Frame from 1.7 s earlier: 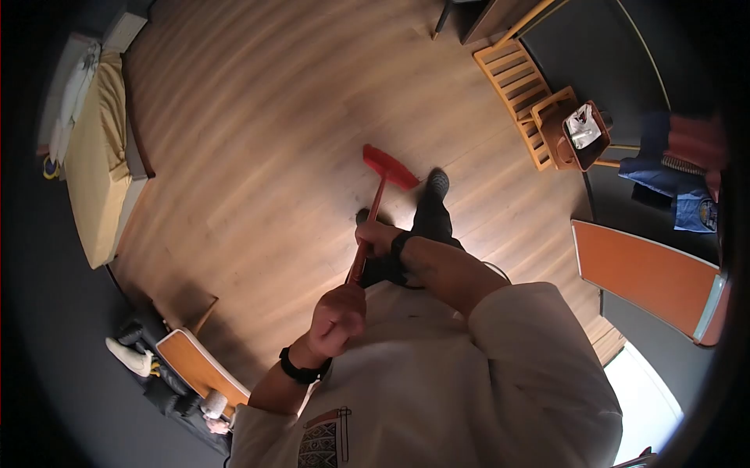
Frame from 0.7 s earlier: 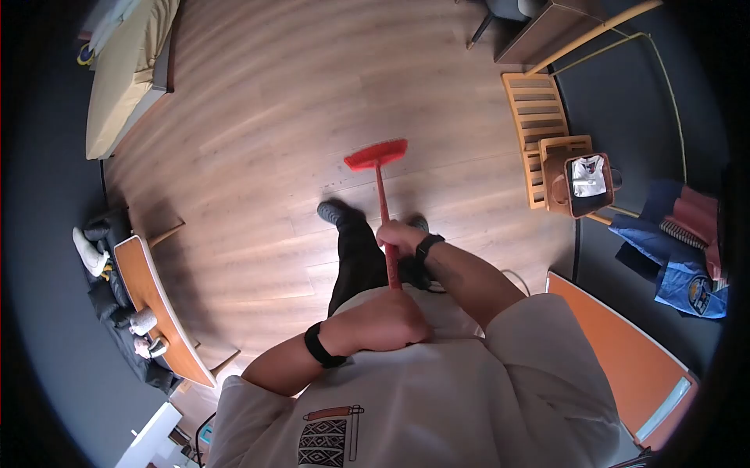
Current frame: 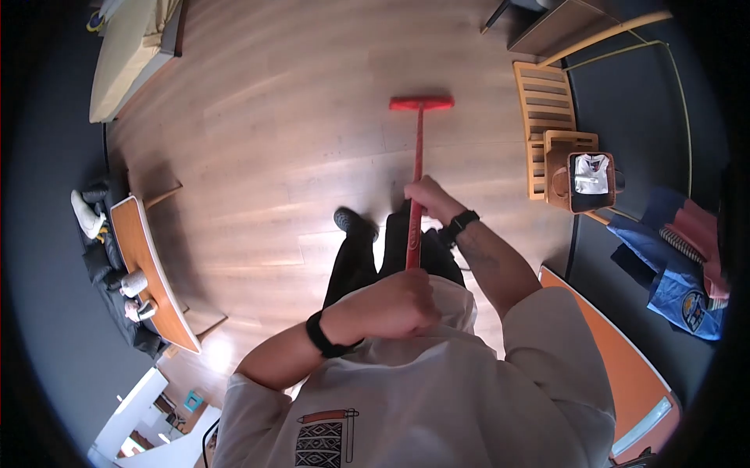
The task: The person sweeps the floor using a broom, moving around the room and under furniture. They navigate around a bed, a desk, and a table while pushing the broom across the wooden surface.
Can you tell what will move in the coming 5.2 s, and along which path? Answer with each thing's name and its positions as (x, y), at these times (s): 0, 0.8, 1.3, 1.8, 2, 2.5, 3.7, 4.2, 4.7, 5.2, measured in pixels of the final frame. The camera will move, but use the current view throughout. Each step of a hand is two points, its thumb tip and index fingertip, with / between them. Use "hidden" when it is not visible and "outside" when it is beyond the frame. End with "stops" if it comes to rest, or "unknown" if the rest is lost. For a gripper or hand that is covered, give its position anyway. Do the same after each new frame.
red broom: (418, 164) (332, 257) (316, 261) (333, 339) (347, 341) (426, 326) (458, 354) (525, 389) (528, 347) (487, 405)
left hand: (425, 325)/(416, 321) (324, 397)/(313, 395) (334, 364)/(330, 361) (361, 435)/(362, 432) (380, 441)/(382, 438) (425, 414)/(423, 413) (500, 409)/(500, 407) (527, 449)/(527, 446) (508, 410)/(507, 409) (479, 459)/(479, 457)
right hand: (406, 191)/(407, 193) (343, 265)/(348, 270) (331, 280)/(335, 281) (355, 349)/(361, 351) (368, 347)/(374, 349) (409, 332)/(412, 335) (456, 350)/(463, 350) (515, 382)/(519, 388) (503, 342)/(505, 345) (472, 389)/(473, 391)

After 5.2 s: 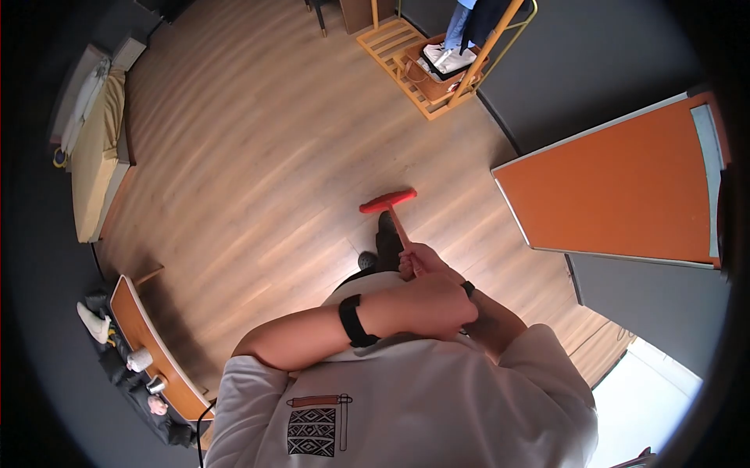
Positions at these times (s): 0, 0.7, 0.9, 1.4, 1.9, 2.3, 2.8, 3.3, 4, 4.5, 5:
red broom: (401, 232) (352, 233) (380, 226) (489, 230) (525, 210) (457, 153) (515, 179) (523, 127) (518, 166) (502, 183) (540, 292)
left hand: (451, 323)/(447, 319) (365, 282)/(360, 285) (383, 259)/(379, 261) (503, 250)/(496, 260) (527, 236)/(526, 238) (458, 179)/(456, 179) (525, 224)/(525, 227) (517, 158)/(517, 158) (508, 207)/(509, 205) (496, 210)/(495, 211) (528, 317)/(527, 320)
right hand: (402, 250)/(407, 254) (380, 258)/(386, 261) (423, 257)/(422, 261) (538, 274)/(536, 278) (576, 263)/(572, 264) (505, 191)/(505, 195) (573, 224)/(564, 218) (547, 172)/(538, 164) (556, 220)/(550, 216) (531, 237)/(528, 240) (558, 355)/(555, 354)

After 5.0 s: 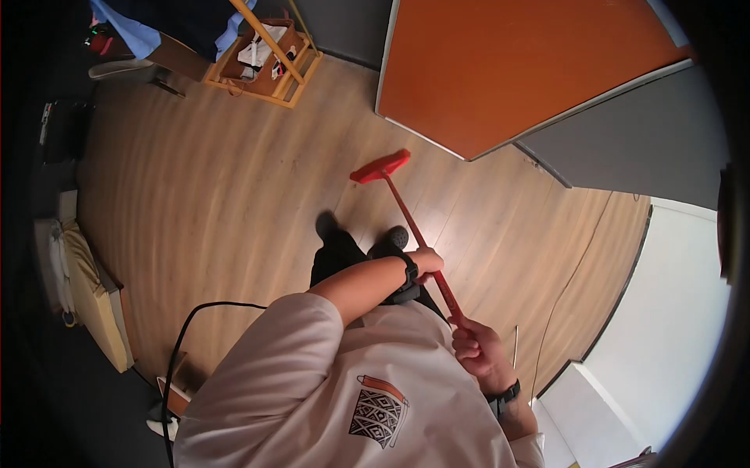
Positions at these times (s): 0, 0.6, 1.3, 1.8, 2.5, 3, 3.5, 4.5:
red broom: (417, 235) (325, 272) (428, 246) (555, 262) (472, 249) (535, 264) (551, 246) (641, 191)
left hand: (436, 265)/(436, 270) (358, 276)/(355, 277) (450, 252)/(450, 253) (561, 280)/(561, 282) (483, 264)/(482, 265) (547, 281)/(547, 282) (548, 247)/(544, 245) (630, 185)/(630, 186)
right hand: (466, 317)/(456, 319) (382, 337)/(385, 340) (493, 298)/(494, 299) (600, 325)/(595, 322) (536, 303)/(540, 303) (597, 333)/(588, 324) (621, 266)/(611, 281) (687, 192)/(685, 205)

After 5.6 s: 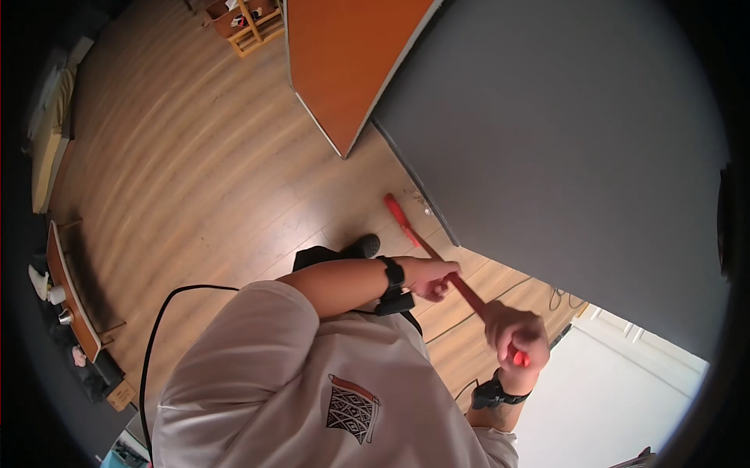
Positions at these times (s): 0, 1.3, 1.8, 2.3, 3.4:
red broom: (437, 259) (77, 224) (59, 238) (44, 244) (37, 236)
left hand: (461, 274)/(452, 279) (120, 210)/(117, 216) (94, 229)/(94, 232) (72, 234)/(72, 234) (53, 228)/(54, 227)
right hand: (520, 337)/(508, 352) (35, 203)/(42, 211) (28, 195)/(28, 192) unknown

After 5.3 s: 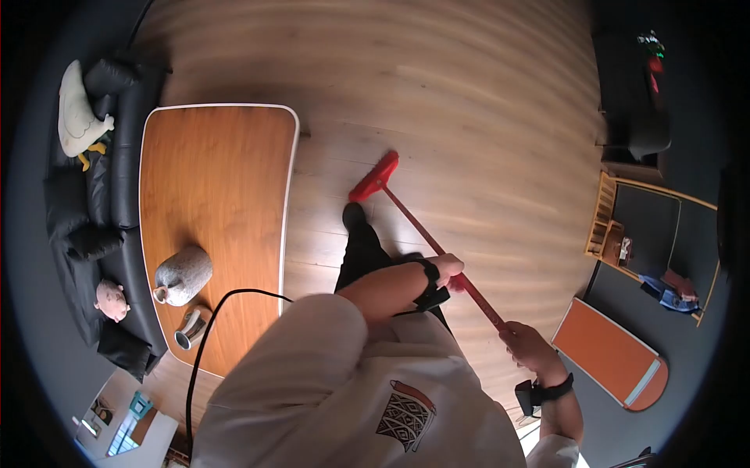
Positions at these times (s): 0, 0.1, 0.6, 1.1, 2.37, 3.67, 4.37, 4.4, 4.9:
red broom: (435, 246) (438, 251) (366, 266) (482, 321) (428, 351) (439, 372) (347, 391) (341, 391) (389, 396)
left hand: (461, 267)/(462, 270) (462, 270)/(461, 274) (382, 263)/(380, 265) (496, 332)/(492, 336) (454, 357)/(454, 360) (456, 362)/(454, 366) (360, 381)/(359, 381) (356, 380)/(355, 380) (408, 392)/(404, 387)
right hand: (502, 333)/(502, 338) (506, 341)/(505, 343) (431, 309)/(429, 308) (518, 390)/(516, 386) (476, 425)/(472, 424) (489, 410)/(489, 407) (400, 417)/(399, 411) (395, 417)/(395, 411) (435, 434)/(437, 432)

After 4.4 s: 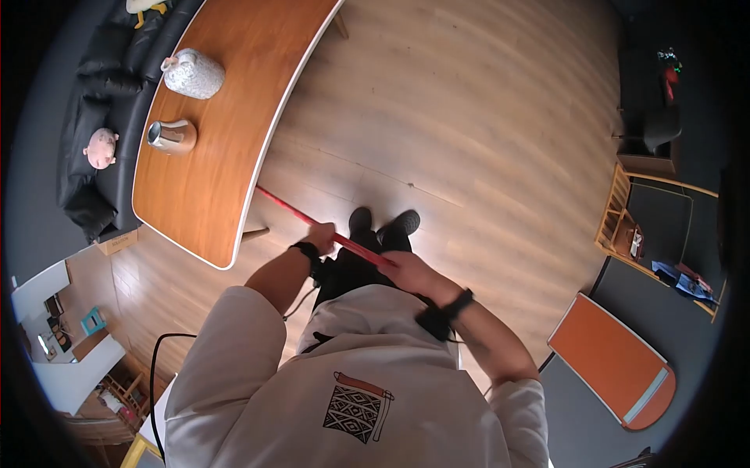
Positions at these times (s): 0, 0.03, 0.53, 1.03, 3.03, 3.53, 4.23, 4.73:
red broom: (311, 222) (303, 221) (368, 245) (434, 265) (446, 362) (412, 369) (505, 372) (535, 388)
left hand: (332, 240)/(331, 239) (327, 237)/(326, 236) (394, 273)/(390, 264) (445, 280)/(443, 276) (460, 365)/(458, 365) (423, 361)/(419, 362) (498, 371)/(497, 370) (523, 383)/(523, 383)
right hand: (380, 267)/(380, 262) (372, 264)/(373, 260) (436, 305)/(438, 306) (502, 346)/(496, 336) (468, 429)/(468, 424) (447, 429)/(444, 417) (518, 418)/(517, 414) (537, 429)/(535, 420)

